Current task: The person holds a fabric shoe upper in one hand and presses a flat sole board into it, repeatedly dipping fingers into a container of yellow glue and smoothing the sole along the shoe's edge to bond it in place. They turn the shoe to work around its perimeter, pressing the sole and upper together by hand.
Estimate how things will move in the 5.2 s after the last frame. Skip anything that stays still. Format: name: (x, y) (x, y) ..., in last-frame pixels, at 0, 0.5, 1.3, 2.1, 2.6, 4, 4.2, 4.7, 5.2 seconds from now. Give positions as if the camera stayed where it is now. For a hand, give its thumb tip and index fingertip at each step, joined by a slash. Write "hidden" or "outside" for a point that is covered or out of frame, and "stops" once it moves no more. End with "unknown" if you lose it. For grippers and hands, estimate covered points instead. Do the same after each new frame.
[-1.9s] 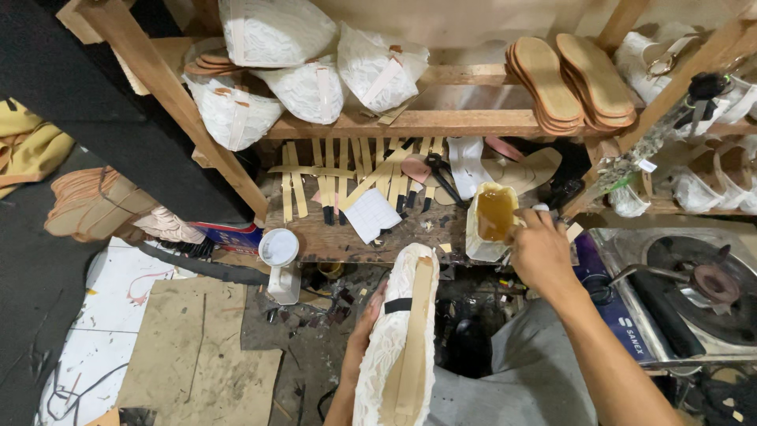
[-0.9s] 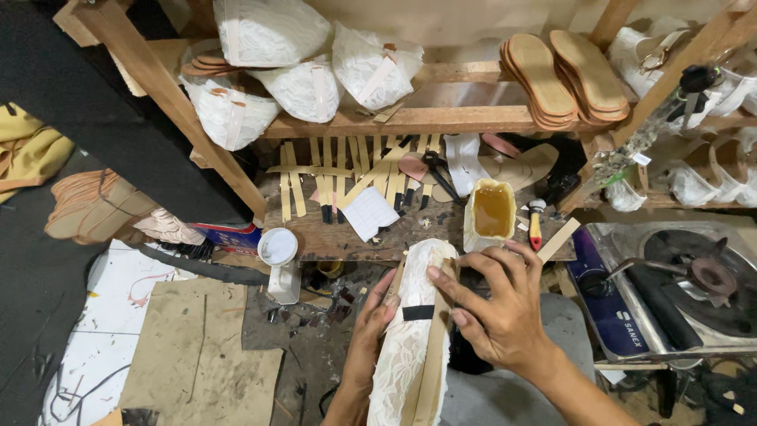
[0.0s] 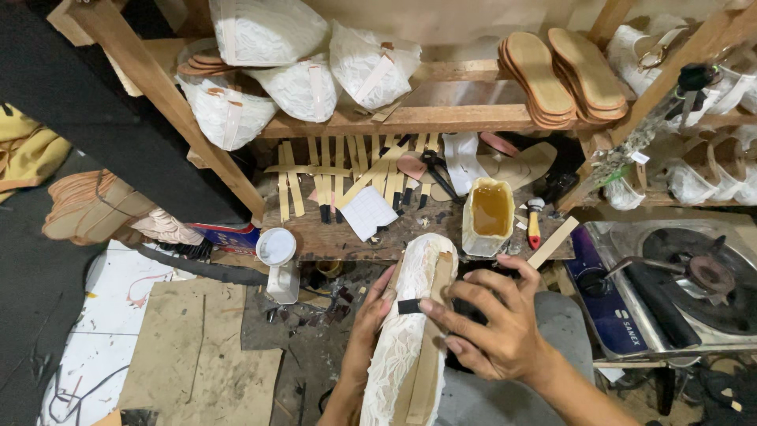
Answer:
white lace shoe with tan sole board: (409, 335) (411, 335) (412, 340) (403, 333) (404, 329) (417, 321) stops
left hand: (387, 298)/(396, 271) (387, 301)/(397, 269) (392, 307)/(402, 273) (379, 288)/(424, 300) (377, 297)/(408, 278) (389, 294)/(402, 264) (391, 295)/(402, 266) stops
right hand: (446, 338)/(429, 302) (446, 345)/(428, 311) (453, 317)/(434, 289) (487, 263)/(469, 251) (517, 242)/(504, 229) (453, 338)/(432, 301) (452, 343)/(432, 307) (452, 355)/(432, 320) (456, 337)/(433, 305)

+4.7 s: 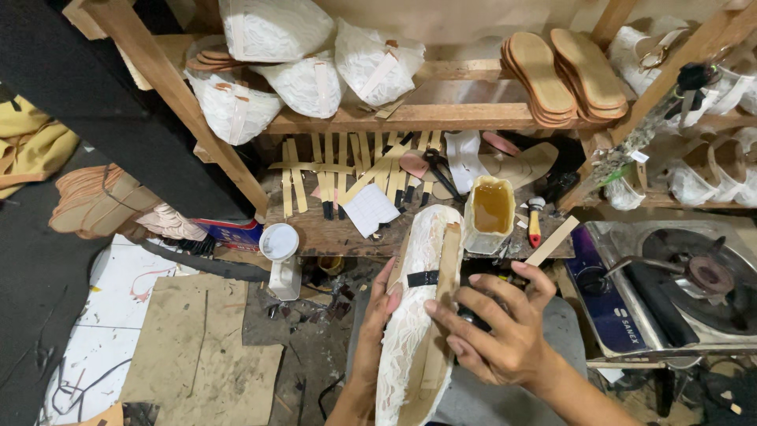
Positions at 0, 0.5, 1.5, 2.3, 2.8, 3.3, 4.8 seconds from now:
white lace shoe with tan sole board: (419, 317) (417, 320) (413, 317) (422, 309) (423, 307) (424, 305) (411, 303)
left hand: (392, 289)/(400, 261) (389, 292)/(401, 265) (382, 295)/(428, 285) (394, 294)/(403, 261) (394, 293)/(406, 256) (395, 288)/(401, 255) (375, 294)/(386, 256)
right hand: (451, 348)/(433, 313) (455, 330)/(433, 299) (510, 231)/(486, 218) (451, 308)/(435, 274) (457, 331)/(437, 293) (451, 352)/(429, 311) (512, 237)/(501, 233)

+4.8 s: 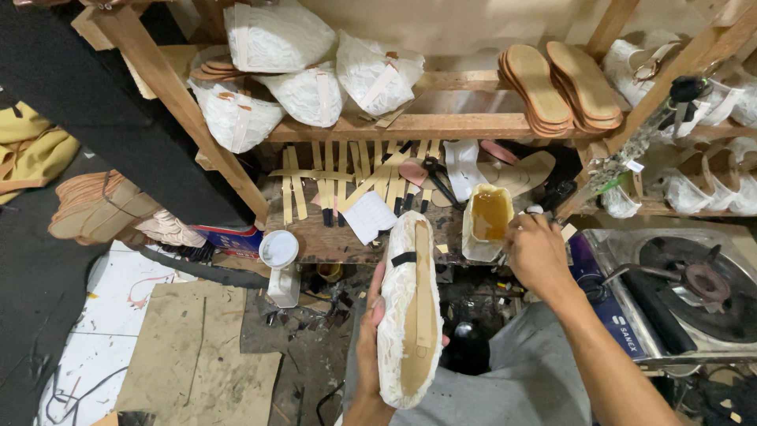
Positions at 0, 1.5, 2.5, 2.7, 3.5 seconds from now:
white lace shoe with tan sole board: (410, 310) (428, 307) (421, 297) (427, 295) (428, 300)
left hand: (374, 301)/(385, 263) (402, 303)/(404, 255) (392, 299)/(401, 259) (398, 299)/(405, 256) (399, 301)/(413, 259)
right hand: (511, 244)/(499, 240) (455, 372)/(428, 331) (499, 257)/(485, 253) (480, 333)/(450, 295) (468, 368)/(432, 325)

